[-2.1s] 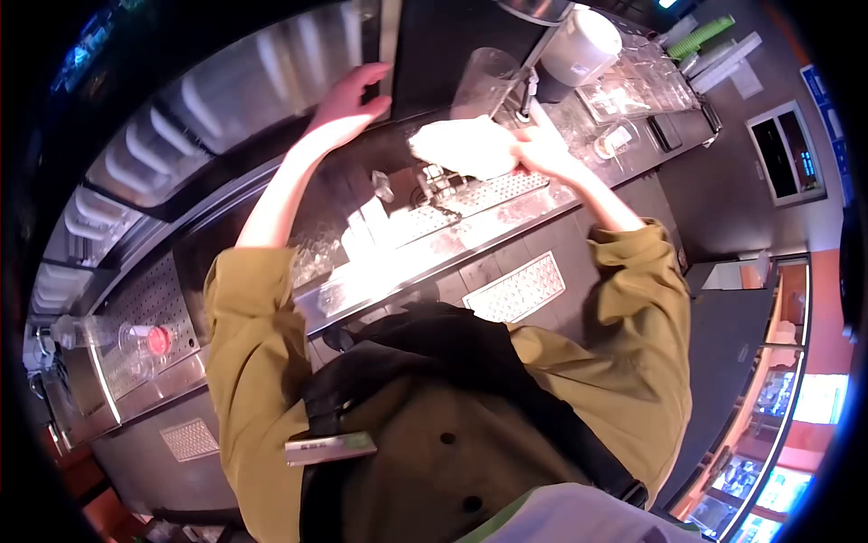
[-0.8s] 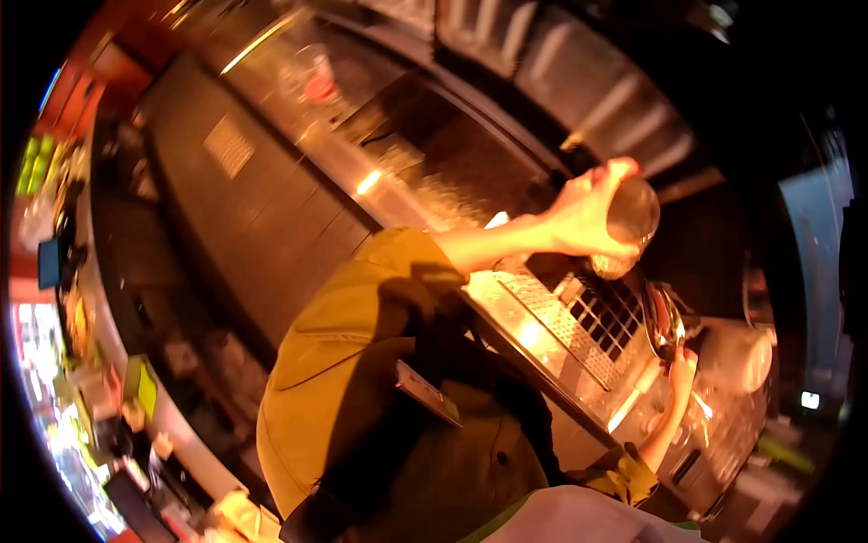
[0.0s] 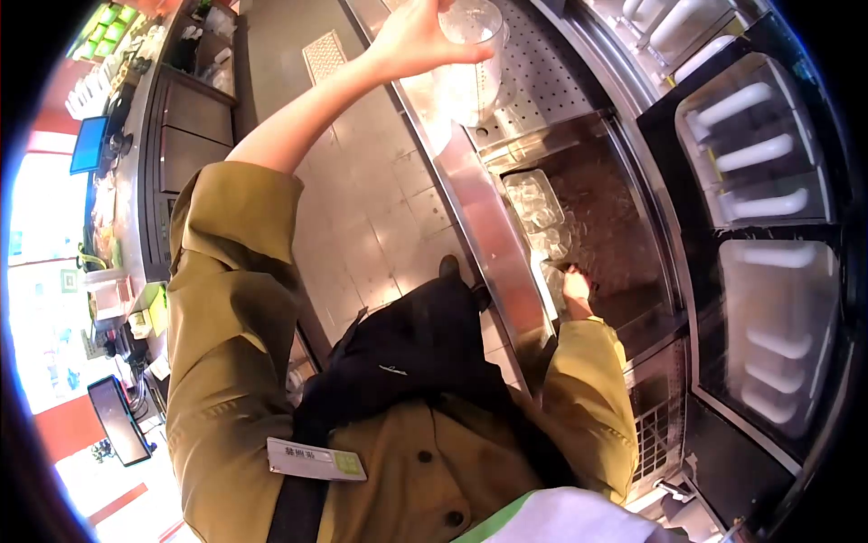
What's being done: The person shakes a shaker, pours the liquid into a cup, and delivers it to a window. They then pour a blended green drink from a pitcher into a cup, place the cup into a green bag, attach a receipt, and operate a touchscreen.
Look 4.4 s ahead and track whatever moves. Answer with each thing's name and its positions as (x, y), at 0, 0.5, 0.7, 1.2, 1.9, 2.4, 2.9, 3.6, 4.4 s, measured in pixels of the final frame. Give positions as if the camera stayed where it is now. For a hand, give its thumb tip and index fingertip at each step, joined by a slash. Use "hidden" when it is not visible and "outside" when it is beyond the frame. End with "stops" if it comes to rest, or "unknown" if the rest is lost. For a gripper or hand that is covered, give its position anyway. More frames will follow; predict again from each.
clear plastic shaker body: (471, 64) (463, 77) (457, 77) (446, 77) (460, 58) outside outside outside outside
metal ice scoop: (556, 282) (584, 280) (601, 220) (538, 11) (530, 192) stops
left hand: (485, 49)/outside (486, 21)/outside (489, 5)/outside outside (481, 61)/(399, 19) outside outside outside outside
right hand: (565, 277)/(571, 273) (614, 285)/(614, 286) (637, 244)/(636, 251) outside (549, 205)/(554, 202) (396, 35)/(410, 14) outside outside outside

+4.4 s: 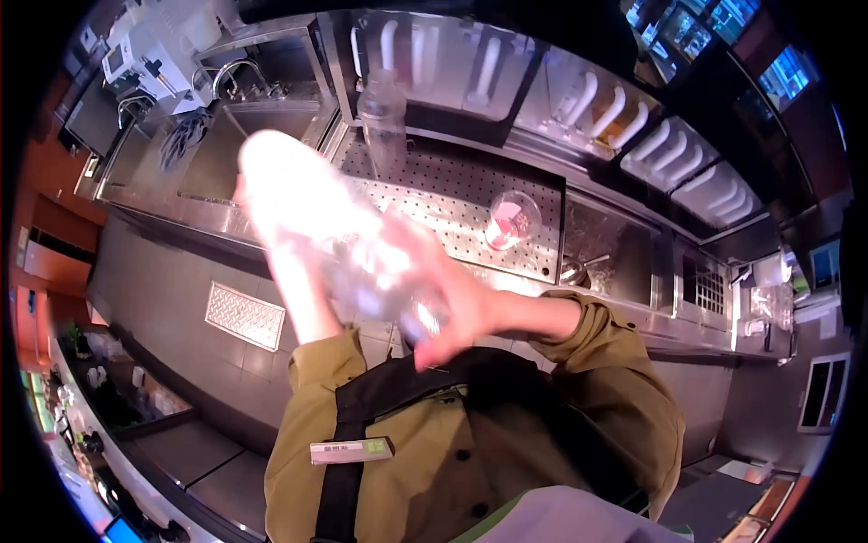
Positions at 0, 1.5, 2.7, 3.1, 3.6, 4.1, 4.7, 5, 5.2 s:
clear plastic shaker body: (298, 197) (246, 507) (234, 363) (297, 496) (367, 436) (422, 392) (512, 454) (441, 418) (449, 316)
clear domed shaker lid: (384, 278) (413, 517) (364, 395) (447, 523) (496, 465) (534, 418) (574, 463) (545, 459) (523, 364)
small clear shaker cap: (425, 318) (461, 527) (420, 414) (495, 534) (528, 484) (559, 436) (606, 470) (581, 469) (552, 381)
left hand: (232, 207)/(277, 158) (53, 163)/(102, 101) (150, 241)/(179, 196) (142, 387)/(154, 288) (163, 363)/(205, 298) (230, 296)/(287, 222) (298, 367)/(338, 282) (300, 326)/(346, 268) (294, 246)/(326, 210)
right hand: (420, 366)/(397, 218) outside (404, 511)/(398, 473) (461, 534)/(497, 536) (505, 488)/(512, 397) (587, 502)/(582, 380) (605, 485)/(667, 457) (559, 448)/(577, 380) (549, 419)/(579, 328)

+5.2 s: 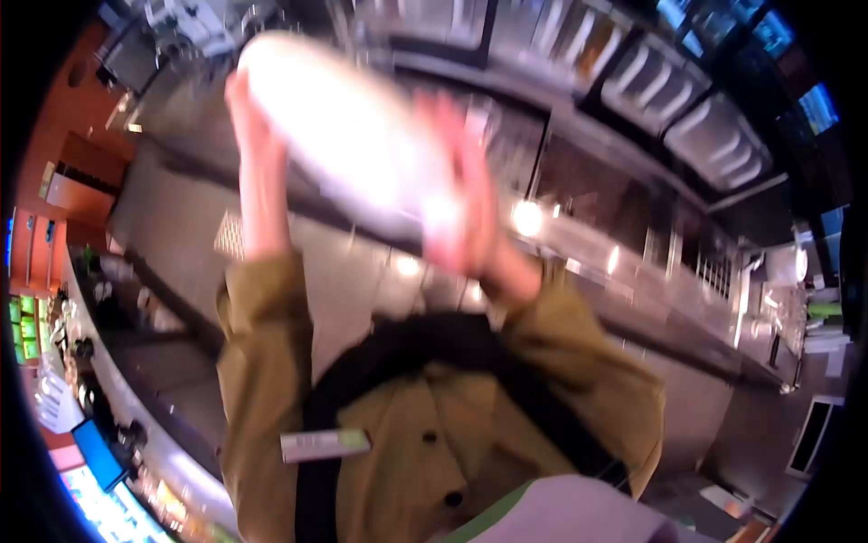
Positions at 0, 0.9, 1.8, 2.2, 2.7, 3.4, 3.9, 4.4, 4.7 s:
clear plastic shaker body: (323, 109) (258, 150) (281, 138) (279, 123) (398, 100) (422, 83) (415, 81) stops
clear domed shaker lid: (407, 187) (365, 246) (290, 117) (295, 96) (478, 75) (497, 106) stops
small clear shaker cap: (445, 220) (448, 303) (324, 84) (390, 132) hidden hidden hidden hidden hidden
left hand: (239, 71)/(275, 64) (194, 118)/(226, 78) (263, 154)/(287, 105) (271, 134)/(277, 99) (406, 98)/(441, 62) (425, 97)/(472, 71) stops
right hand: (400, 219)/(432, 113) (421, 286)/(365, 183) (262, 76)/(254, 58) (362, 122)/(379, 107) (504, 62)/(501, 66) (525, 100)/(515, 104) stops

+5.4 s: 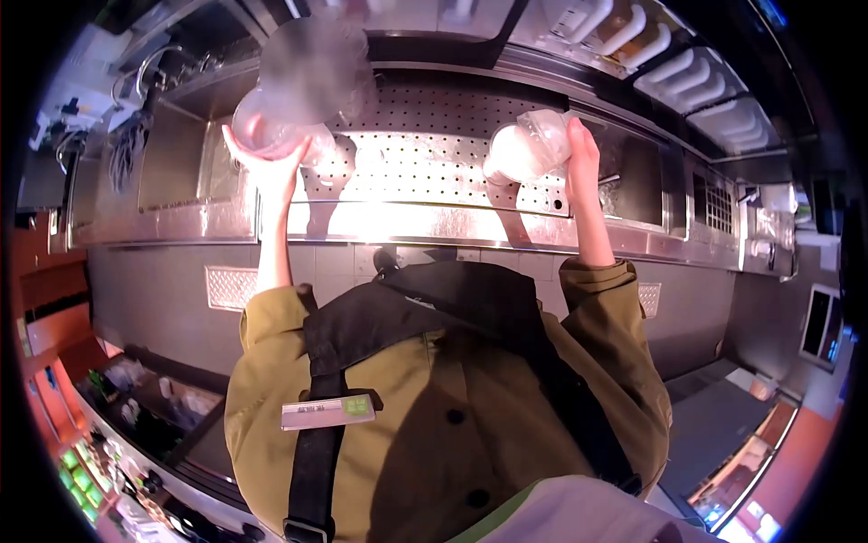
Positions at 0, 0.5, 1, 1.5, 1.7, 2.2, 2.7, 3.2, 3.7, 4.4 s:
clear plastic shaker body: (282, 132) (280, 100) stops
clear domed shaker lid: (545, 137) (545, 135) (542, 134) (309, 160) (188, 180) (90, 172) (80, 148) (133, 127) (255, 170) hidden
clear plastic cup with red syrup: (511, 155) (511, 155) (513, 158) (352, 179) (222, 192) (104, 181) (91, 167) (107, 157) (99, 162) (118, 208)
left hand: (309, 138)/(228, 126) (387, 169)/(314, 161) (529, 182)/(495, 128) (374, 211)/(302, 183) (221, 206)/(186, 185) (114, 190)/(73, 200) (96, 170)/(68, 171) (115, 161)/(83, 165) (105, 164)/(75, 178) (138, 229)/(87, 219)
right hand: (576, 123)/(562, 121) (571, 114)/(558, 116) (562, 111)/(552, 113) (292, 140)/(296, 124) (172, 166)/(175, 156) (73, 172)/(83, 175) (65, 157)/(76, 156) (123, 119)/(131, 116) (248, 165)/(250, 155) (227, 248)/(227, 233)

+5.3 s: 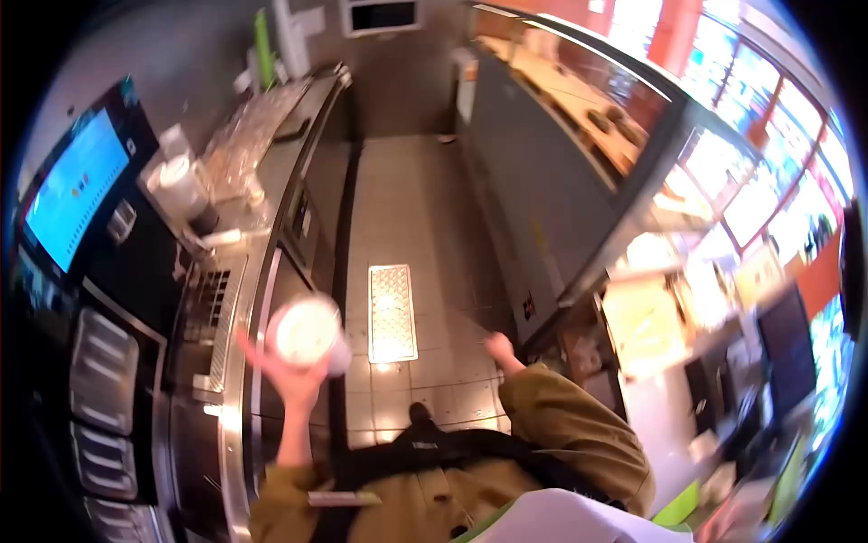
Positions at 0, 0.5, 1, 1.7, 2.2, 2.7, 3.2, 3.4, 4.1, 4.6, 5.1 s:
clear plastic cup with red syrup: (309, 335) (391, 85) (377, 39) (378, 19) (376, 23) (385, 16) hidden hidden hidden hidden hidden
clear plastic cup with label: hidden hidden hidden hidden hidden hidden (267, 177) (267, 177) (229, 255) outside hidden
left hand: (327, 355)/(238, 325) (399, 87)/(360, 80) (382, 38)/(361, 33) (381, 15)/(367, 12) (378, 21)/(365, 17) (383, 22)/(381, 19) (420, 78)/(424, 79) (445, 113)/(456, 120) (372, 321)/(366, 347) outside outside
right hand: (485, 340)/(488, 340) (506, 268)/(508, 271) (458, 130)/(459, 132) (444, 91)/(443, 91) (425, 99)/(424, 101) (412, 113)/(412, 115) (389, 132)/(388, 137) (325, 142)/(310, 147) (245, 265)/(218, 252) unknown

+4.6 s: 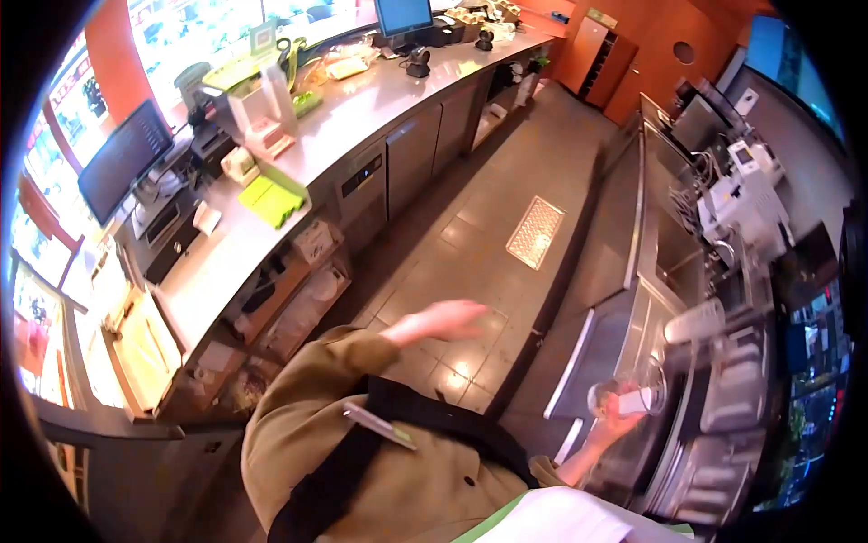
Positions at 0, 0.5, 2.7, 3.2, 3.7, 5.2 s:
clear plastic cup with label: (629, 396) (660, 195) hidden (677, 155) stops
clear blender pitcher: hidden hidden (702, 138) (684, 142) (657, 128) (690, 146)
black blender lid: hidden hidden (712, 123) (698, 109) (669, 153) (667, 147)
left hand: (477, 337)/(483, 313) (489, 197)/(480, 197) (736, 137)/(740, 133) (698, 124)/(700, 127) (665, 161)/(667, 164) (676, 155)/(687, 157)
right hand: (615, 398)/(647, 390) (653, 188)/(664, 195) (697, 133)/(695, 132) (676, 137)/(676, 136) (648, 119)/(647, 117) (696, 141)/(699, 142)

